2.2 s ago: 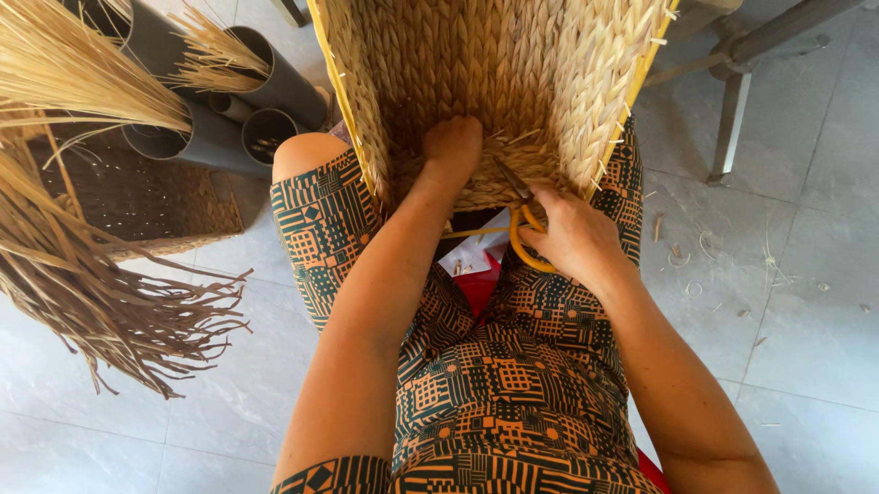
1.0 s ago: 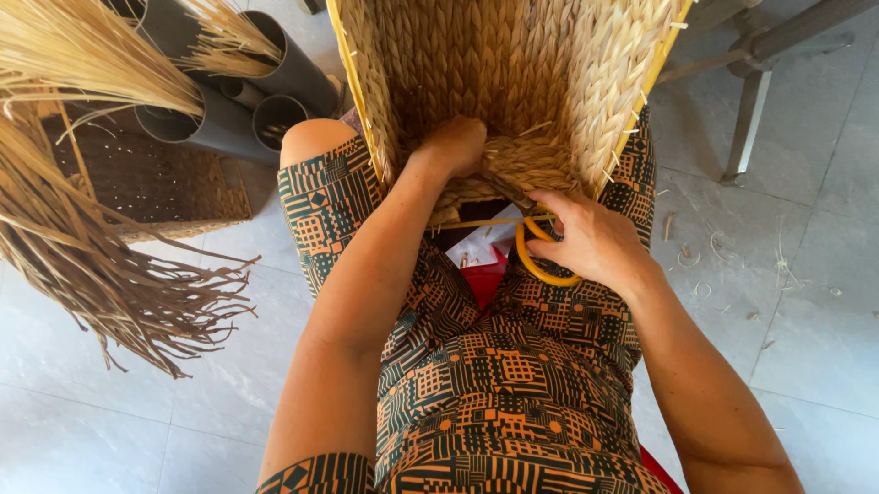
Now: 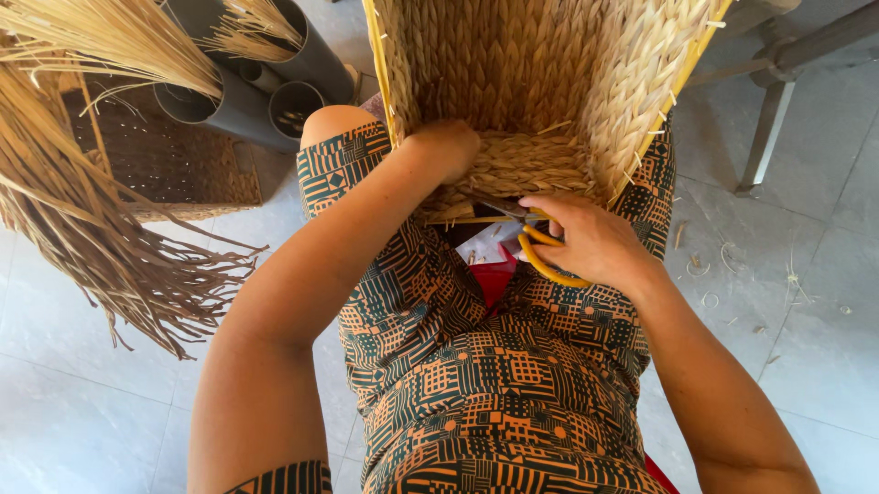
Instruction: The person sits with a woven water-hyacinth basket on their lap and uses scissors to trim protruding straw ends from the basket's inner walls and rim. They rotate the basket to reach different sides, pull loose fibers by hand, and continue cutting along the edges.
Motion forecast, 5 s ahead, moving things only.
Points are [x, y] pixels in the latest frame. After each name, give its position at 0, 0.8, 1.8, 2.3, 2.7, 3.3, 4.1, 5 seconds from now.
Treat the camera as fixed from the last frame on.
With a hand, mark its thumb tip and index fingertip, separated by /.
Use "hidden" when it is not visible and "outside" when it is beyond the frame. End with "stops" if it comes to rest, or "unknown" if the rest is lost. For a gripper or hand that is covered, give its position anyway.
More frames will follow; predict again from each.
woven rectangular basket with yellow rim: [525, 89] [533, 87] [542, 83] [541, 84] [543, 83] [537, 81] outside outside
yellow-handled scissors: [536, 233] [518, 230] [497, 220] [499, 217] [504, 216] [548, 206] [619, 176] [697, 181]
left hand: [455, 160]/[458, 158] [463, 132]/[465, 131] [465, 145]/[466, 143] [462, 146]/[464, 140] [463, 147]/[463, 140] [427, 159]/[424, 150] [515, 152]/[506, 138] outside
right hand: [528, 253]/[523, 199] [504, 231]/[497, 196] [488, 213]/[492, 198] [492, 217]/[491, 184] [491, 218]/[495, 181] [533, 210]/[549, 172] [608, 184]/[615, 152] [688, 181]/[699, 151]

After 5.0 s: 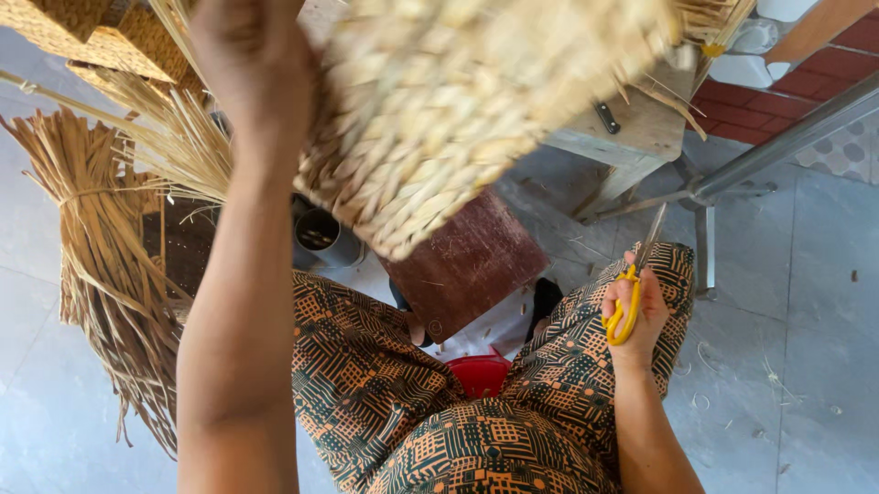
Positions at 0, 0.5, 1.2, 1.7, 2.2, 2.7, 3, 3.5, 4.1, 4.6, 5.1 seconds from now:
woven rectangular basket with yellow rim: [474, 89] [485, 206] [504, 243] [524, 243] [508, 229] [499, 206] [509, 201] [504, 178] [501, 176] [502, 171] [499, 183]
yellow-handled scissors: [630, 281] [687, 281] [658, 256] [745, 264] [718, 268] [676, 246] [708, 248] [673, 212] [600, 151] [591, 142] [610, 134]
left hand: outside/[285, 18] [352, 217]/[371, 211] [374, 228]/[388, 230] [367, 220]/[383, 210] [343, 192]/[365, 179] [345, 136]/[394, 133] [341, 132]/[377, 127] [351, 111]/[365, 110] [519, 89]/[515, 79] [526, 86]/[520, 77] [493, 75]/[494, 79]
right hand: [623, 281]/[628, 259] [687, 279]/[689, 263] [651, 248]/[653, 245] [736, 259]/[748, 244] [700, 267]/[720, 251] [663, 246]/[679, 231] [693, 245]/[708, 229] [658, 214]/[675, 196] [588, 168]/[595, 119] [579, 162]/[583, 106] [588, 158]/[598, 109]

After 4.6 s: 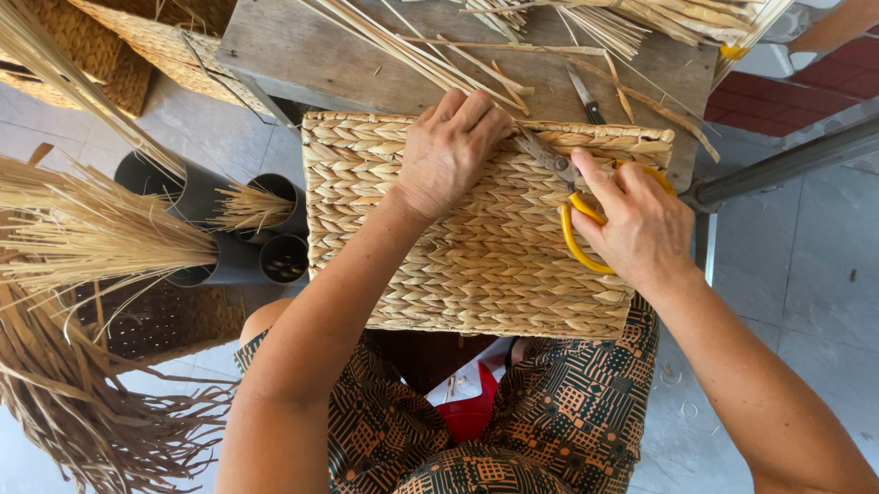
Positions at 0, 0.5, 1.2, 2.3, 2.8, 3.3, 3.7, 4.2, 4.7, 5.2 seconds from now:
woven rectangular basket with yellow rim: [481, 226] [479, 226] [478, 225] [495, 225] [494, 222] [494, 225] [492, 221] [495, 214] [498, 217] [501, 219]
yellow-handled scissors: [584, 195] [607, 188] [577, 151] [575, 353] [572, 334] [567, 334] [557, 332] [565, 339] [543, 359] [486, 324]
left hand: [506, 133]/[499, 122] [468, 107]/[469, 110] [495, 109]/[482, 108] [461, 313]/[465, 317] [465, 315]/[468, 314] [467, 317]/[470, 321] [468, 320]/[473, 324] [444, 328]/[446, 331] [423, 308]/[417, 303] [401, 294]/[395, 289]
right hand: [570, 213]/[576, 153] [580, 213]/[594, 156] [566, 175]/[570, 129] [573, 381]/[551, 340] [575, 350]/[552, 326] [563, 345]/[543, 337] [547, 337]/[531, 337] [558, 343]/[545, 336] [535, 386]/[524, 328] [484, 343]/[472, 296]

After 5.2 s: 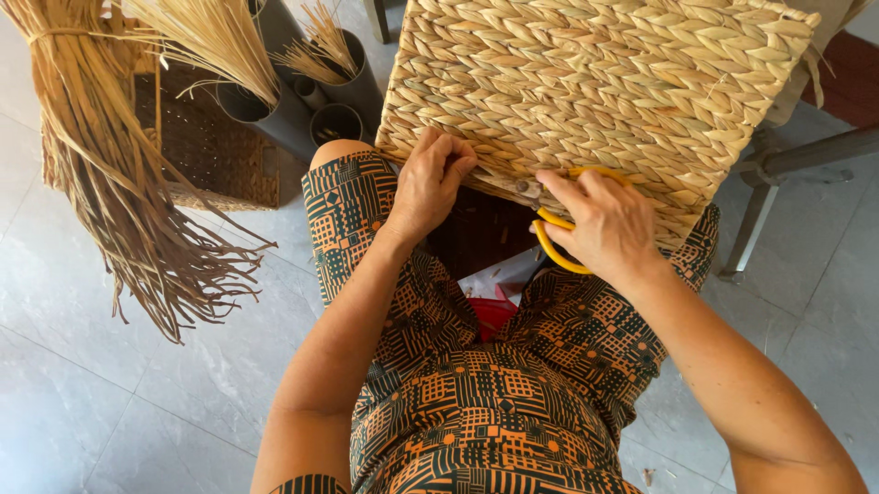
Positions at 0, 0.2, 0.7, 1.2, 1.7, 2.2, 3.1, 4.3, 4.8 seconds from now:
woven rectangular basket with yellow rim: [588, 107] [586, 103] [579, 94] [568, 104] [635, 120] [657, 141] [640, 187] [564, 215] [564, 197]
yellow-handled scissors: [549, 209] [539, 206] [768, 157] [756, 176] [825, 302] [778, 302] [744, 344] [854, 279] [868, 267]
left hand: [472, 158]/[466, 154] [472, 159]/[466, 155] [379, 87]/[374, 59] [414, 49]/[411, 24] [311, 112]/[367, 89] [373, 138]/[399, 115] [341, 252]/[351, 242] [376, 14]/outside [308, 188]/[286, 74]
right hand: [541, 230]/[543, 175] [527, 224]/[524, 171] [724, 160]/[764, 134] [741, 169]/[760, 153] [858, 277]/[865, 227] [860, 259]/[850, 199] [821, 294]/[822, 237] [740, 308]/[743, 275] [835, 282]/[831, 249]

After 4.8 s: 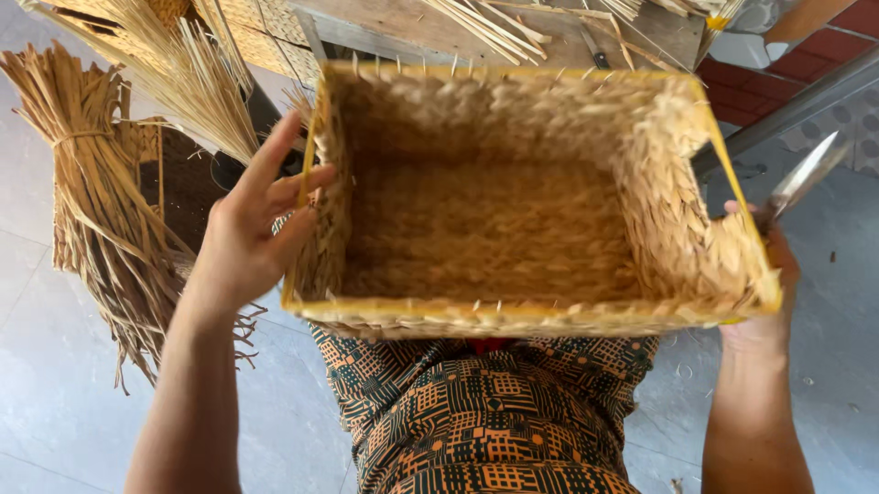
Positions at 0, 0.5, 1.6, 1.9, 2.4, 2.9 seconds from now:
woven rectangular basket with yellow rim: [519, 206] [529, 180] [504, 186] [474, 172] [474, 185] [473, 184]
yellow-handled scissors: [766, 217] [808, 223] [731, 223] [723, 201] [692, 167] [677, 142]
left hand: [304, 210]/[283, 122] [326, 251]/[309, 231] [464, 225]/[474, 200] [572, 221]/[574, 196] [568, 210]/[575, 197] [577, 196]/[585, 188]
right hand: [747, 234]/[738, 210] [756, 232]/[799, 192] [693, 237]/[722, 196] [685, 212]/[718, 169] [672, 200]/[655, 167] [642, 188]/[648, 173]

